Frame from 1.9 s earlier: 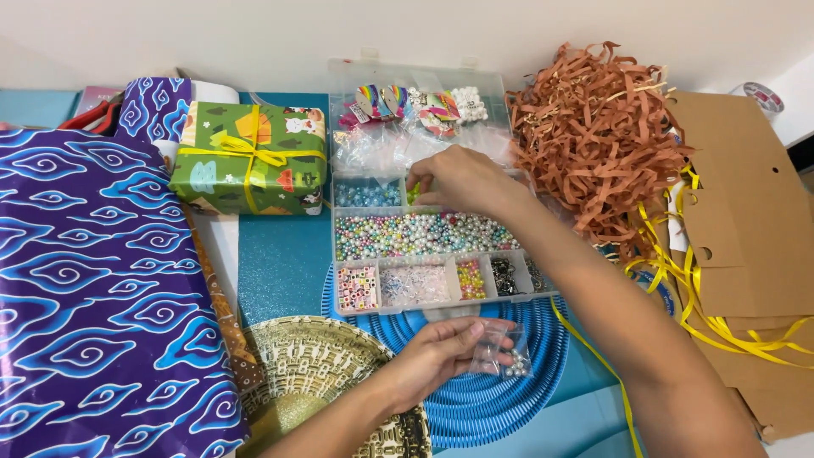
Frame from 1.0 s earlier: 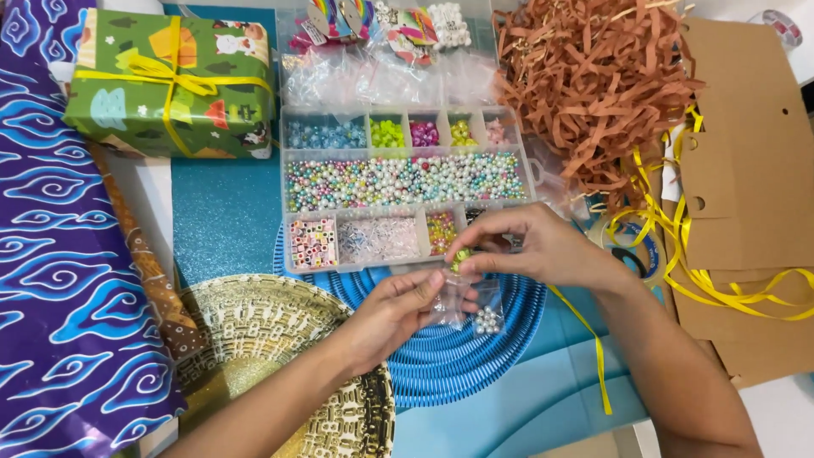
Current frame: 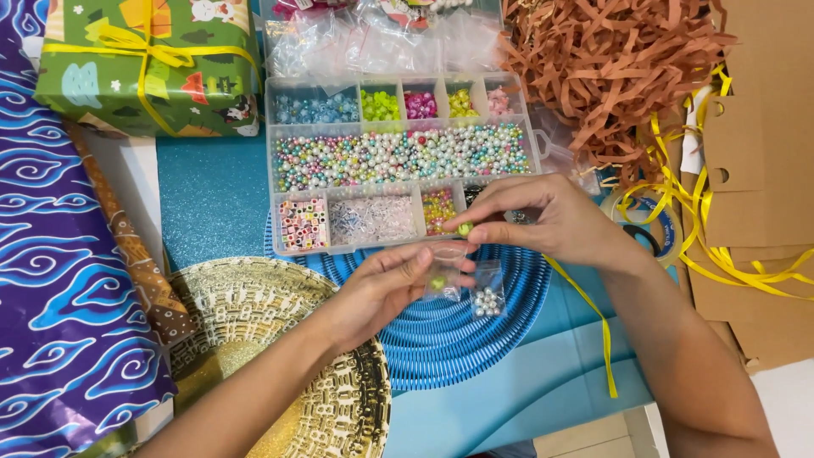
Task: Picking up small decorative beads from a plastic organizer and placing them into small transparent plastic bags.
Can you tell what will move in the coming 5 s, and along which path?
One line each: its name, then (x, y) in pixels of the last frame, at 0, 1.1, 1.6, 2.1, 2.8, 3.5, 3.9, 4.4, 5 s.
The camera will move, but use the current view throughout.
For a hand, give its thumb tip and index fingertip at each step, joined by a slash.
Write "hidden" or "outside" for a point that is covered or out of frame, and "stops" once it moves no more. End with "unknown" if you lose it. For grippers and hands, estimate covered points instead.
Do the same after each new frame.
small clear plastic bag for green beads: (444, 272) (445, 275) (452, 285) (454, 289) (448, 281) (442, 273) (442, 273) (449, 261) (448, 266)
pinch of lime green beads: (464, 230) (440, 281) (447, 289) (449, 295) (444, 286) hidden hidden hidden hidden
left hand: (428, 252)/(469, 249) (435, 250)/(471, 253) (442, 257)/(480, 258) (445, 263)/(479, 277) (441, 259)/(478, 257) (433, 248)/(468, 247) (430, 243)/(469, 249) (448, 264)/(476, 254) (452, 271)/(476, 247)
right hand: (469, 239)/(455, 223) (461, 245)/(460, 241) (439, 123)/(421, 134) (389, 79)/(380, 98) (370, 102)/(370, 96) (461, 248)/(449, 242) (447, 264)/(443, 256) (444, 250)/(451, 245) (454, 249)/(450, 242)

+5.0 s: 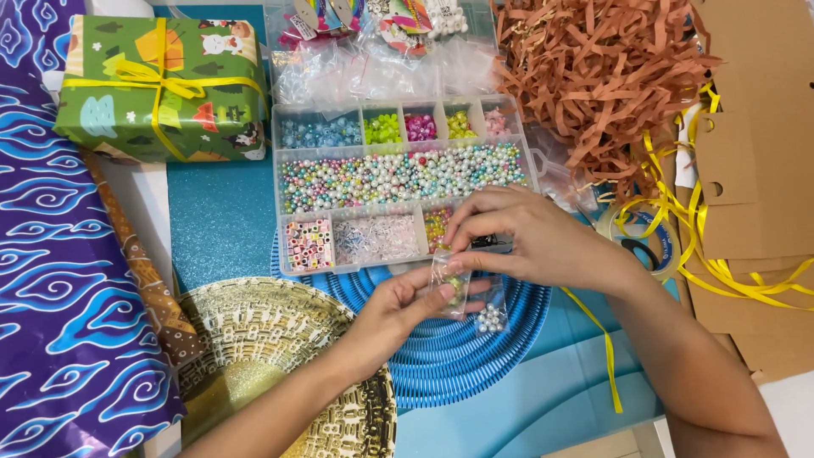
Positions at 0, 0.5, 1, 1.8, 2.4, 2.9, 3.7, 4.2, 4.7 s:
pinch of lime green beads: hidden hidden hidden hidden hidden hidden hidden (385, 122) (459, 258)
left hand: (454, 290)/(477, 265) (428, 262)/(472, 275) (431, 262)/(470, 279) (431, 261)/(470, 265) stops
right hand: (455, 268)/(451, 261) (455, 283)/(451, 279) (439, 200)/(433, 197) (376, 132)/(377, 133) (446, 261)/(436, 239) (439, 285)/(439, 270) (377, 144)/(385, 132) (381, 132)/(393, 117) (464, 268)/(459, 250)

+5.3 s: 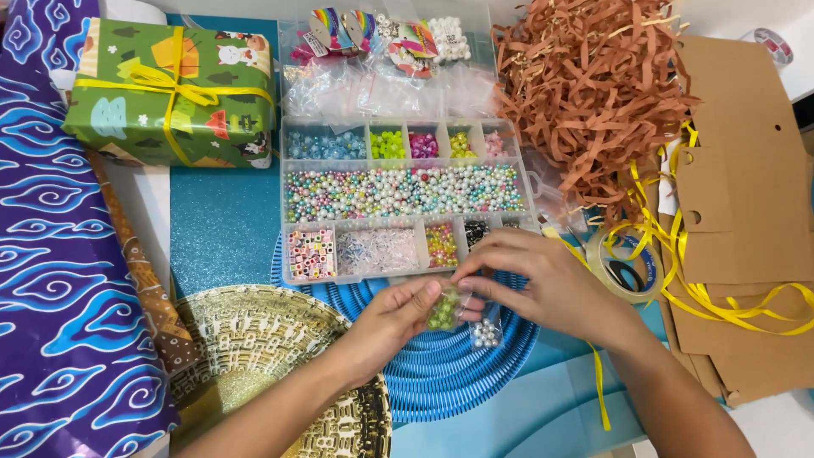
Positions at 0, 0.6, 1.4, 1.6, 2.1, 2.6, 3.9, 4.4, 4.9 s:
small clear plastic bag for green beads: (444, 307) (462, 304) (464, 298) (465, 298) (472, 296) (461, 303) (462, 301) (466, 300) (469, 311)
left hand: (439, 286)/(474, 285) (458, 319)/(473, 301) (461, 324)/(468, 304) (460, 321)/(469, 297) (460, 320)/(466, 298) (461, 320)/(458, 308) (458, 313)/(466, 291) (457, 318)/(465, 287) (472, 338)/(475, 313)
right hand: (467, 286)/(459, 280) (476, 293)/(469, 284) (481, 287)/(478, 282) (482, 286)/(481, 279) (488, 285)/(491, 282) (478, 298)/(478, 285) (476, 290)/(468, 277) (477, 284)/(468, 281) (475, 299)/(480, 282)

